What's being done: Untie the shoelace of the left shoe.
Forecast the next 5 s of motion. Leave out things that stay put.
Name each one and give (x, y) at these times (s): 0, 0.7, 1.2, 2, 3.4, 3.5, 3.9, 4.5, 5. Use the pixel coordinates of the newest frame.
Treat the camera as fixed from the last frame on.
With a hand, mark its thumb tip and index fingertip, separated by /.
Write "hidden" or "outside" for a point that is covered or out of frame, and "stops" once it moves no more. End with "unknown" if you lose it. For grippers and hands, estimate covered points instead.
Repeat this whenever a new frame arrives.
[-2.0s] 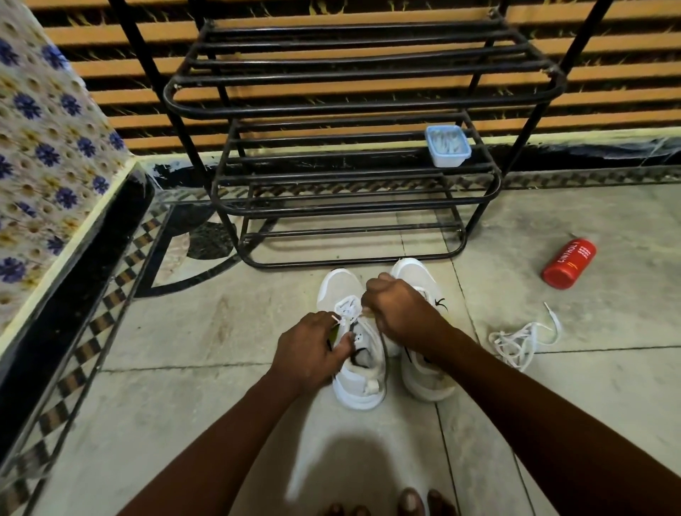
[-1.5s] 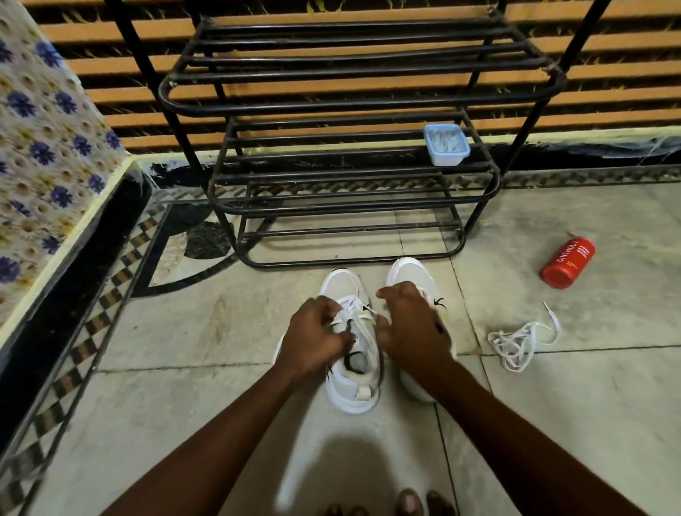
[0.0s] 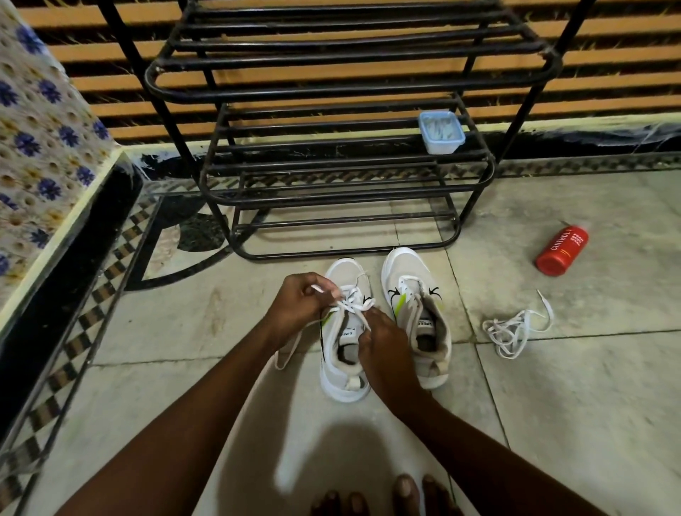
white shoelace: (347, 302) (340, 302) (350, 303) (323, 305) (336, 299) (336, 297) (340, 298) (350, 291) (343, 299)
left hand: (337, 290)/(334, 295) (316, 292)/(320, 293) (346, 305)/(338, 306) (303, 304)/(309, 302) (347, 342)/(318, 287) (346, 344)/(317, 290) (350, 348)/(327, 283) stops
right hand: (369, 335)/(362, 313) (370, 336)/(363, 311) (365, 338)/(361, 316) (361, 337)/(360, 318) (345, 297)/(353, 300) (341, 283)/(349, 295) (349, 296)/(354, 294) (366, 268)/(366, 272) (360, 301)/(362, 302)

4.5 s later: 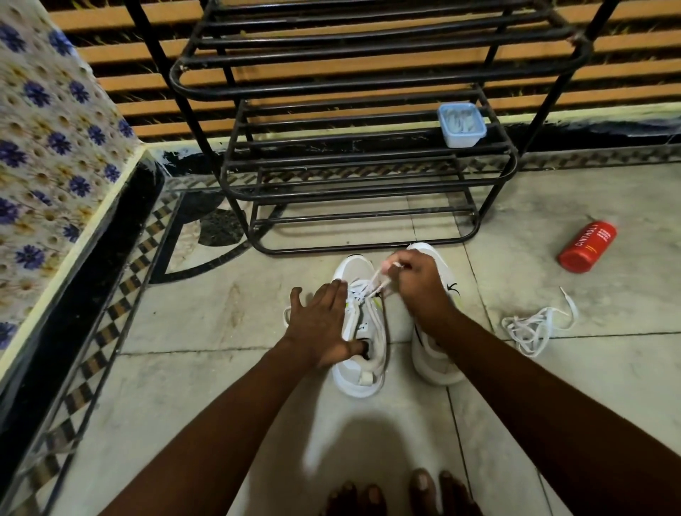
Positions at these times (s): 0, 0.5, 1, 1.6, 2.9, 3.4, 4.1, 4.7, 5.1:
white shoelace: (367, 286) (360, 294) (370, 294) (374, 291) (365, 295) (357, 295) (349, 288) (345, 290) (343, 293)
left hand: (367, 341)/(342, 279) (367, 342)/(343, 280) (366, 341)/(343, 280) (367, 339)/(342, 282) (340, 281)/(335, 282) (342, 287)/(341, 289) (317, 254)/(317, 269) (333, 267)/(324, 275) (321, 258)/(318, 270)
right hand: (384, 263)/(384, 268) (377, 297)/(379, 297) (398, 266)/(395, 263) (410, 255)/(405, 259) (385, 328)/(374, 299) (384, 326)/(372, 300) (384, 330)/(375, 303) stops

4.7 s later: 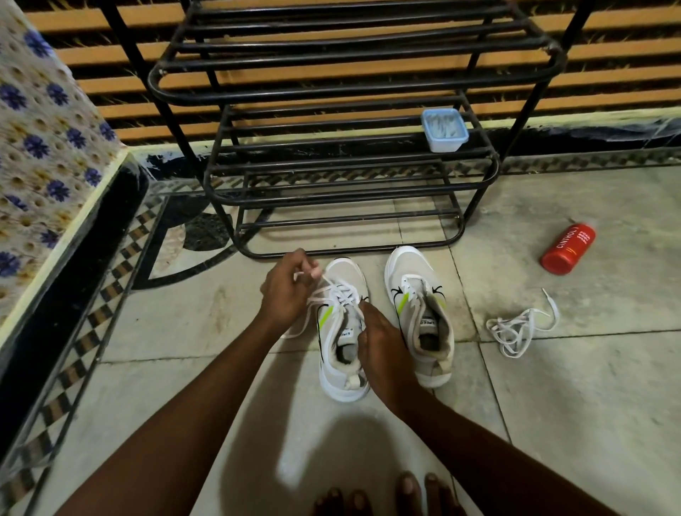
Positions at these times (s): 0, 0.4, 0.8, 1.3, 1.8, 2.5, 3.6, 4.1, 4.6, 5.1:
white shoelace: (330, 294) (329, 297) (335, 295) (338, 297) (344, 296) (351, 287) (357, 286) (350, 295) (354, 291) (355, 300)
left hand: (318, 271)/(309, 279) (306, 262)/(303, 274) (338, 342)/(334, 284) (346, 352)/(333, 298) (346, 355)/(334, 300) (346, 356)/(336, 293) (346, 355)/(337, 281) stops
right hand: (370, 334)/(364, 303) (372, 332)/(366, 305) (366, 327)/(359, 299) (352, 295)/(348, 287) (357, 289)/(356, 285) (369, 256)/(367, 266) (385, 250)/(387, 254) (365, 293)/(367, 295) (391, 269)/(381, 263) (381, 281)/(370, 274)

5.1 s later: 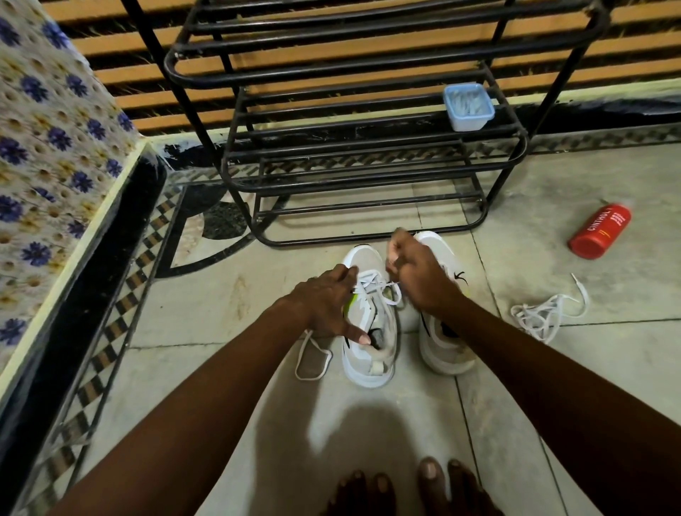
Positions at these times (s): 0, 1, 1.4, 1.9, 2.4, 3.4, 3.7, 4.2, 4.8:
white shoelace: (376, 286) (373, 277) (379, 280) (371, 279) (364, 279) (372, 281) (359, 278) (364, 281) (370, 284)
left hand: (368, 342)/(357, 267) (368, 283)/(363, 275) (365, 283)/(368, 281) (351, 270)/(342, 271) (348, 276)/(349, 278) (354, 279)/(357, 277) (319, 252)/(329, 245) (343, 260)/(344, 263) (358, 290)/(355, 284)
right hand: (402, 267)/(390, 261) (395, 292)/(399, 277) (383, 319)/(382, 300) (389, 314)/(383, 291) (390, 316)/(385, 292) (391, 325)/(389, 297) (392, 330)/(390, 299) (393, 330)/(389, 300) (394, 320)/(393, 295)

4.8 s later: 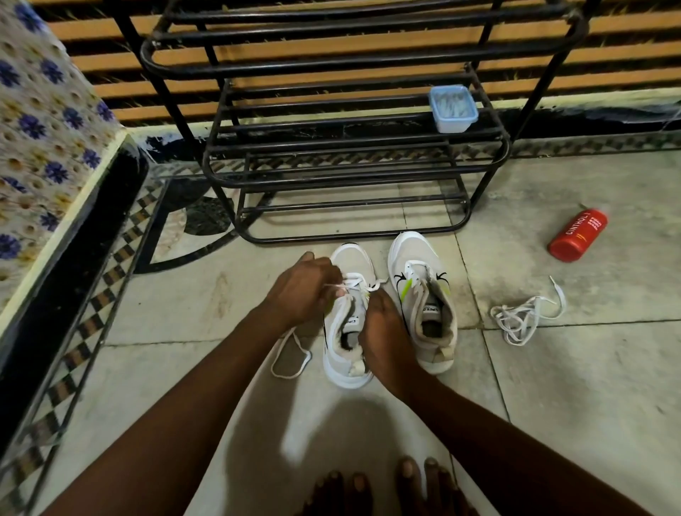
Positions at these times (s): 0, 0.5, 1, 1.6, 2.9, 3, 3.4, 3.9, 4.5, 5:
white shoelace: (352, 283) (336, 282) (357, 283) (351, 282) (360, 287) (360, 288) (361, 288) (358, 282) (334, 287) (345, 284)
left hand: (340, 289)/(338, 284) (308, 252)/(309, 259) (349, 285)/(351, 291) (345, 292)/(348, 292) (354, 292)/(359, 295) (355, 291)/(360, 293) (352, 288)/(361, 291) (347, 283)/(352, 286) (328, 300)/(332, 274) (341, 350)/(338, 276)
right hand: (376, 320)/(376, 295) (376, 329)/(376, 295) (374, 328)/(374, 305) (363, 322)/(363, 304) (366, 301)/(363, 295) (366, 300)/(365, 298) (369, 297)/(369, 290) (372, 299)/(366, 289) (356, 299)/(350, 287) (365, 288)/(355, 279)

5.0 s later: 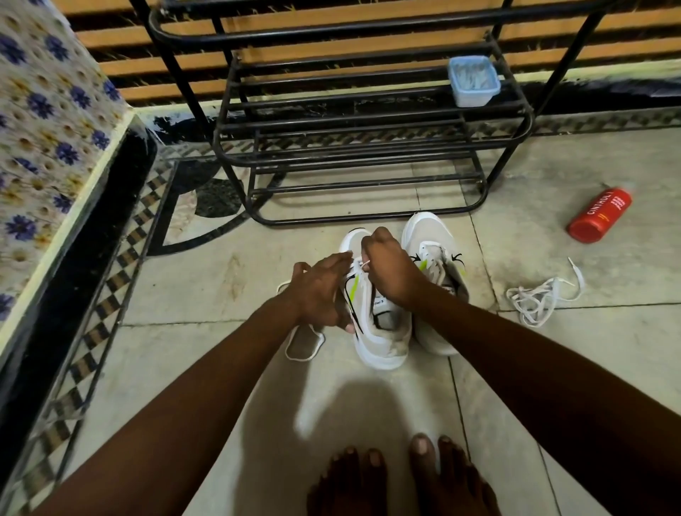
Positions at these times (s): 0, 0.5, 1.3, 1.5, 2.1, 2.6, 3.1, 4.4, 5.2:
white shoelace: (360, 265) (366, 261) (377, 261) (377, 259) (388, 253) (379, 264) (383, 263) (378, 264) (370, 266)
left hand: (355, 330)/(351, 257) (381, 319)/(355, 264) (381, 326)/(354, 280) (382, 325)/(354, 280) (381, 326)/(352, 284) (383, 328)/(356, 282) (382, 327)/(356, 274) (380, 322)/(360, 266) (351, 276)/(354, 262)
right hand: (379, 270)/(368, 260) (378, 258)/(377, 257) (382, 239)/(389, 247) (381, 237)/(387, 244) (409, 218)/(403, 232) (398, 263)/(410, 264) (401, 250)/(398, 247) (393, 266)/(408, 266) (387, 275)/(388, 268)

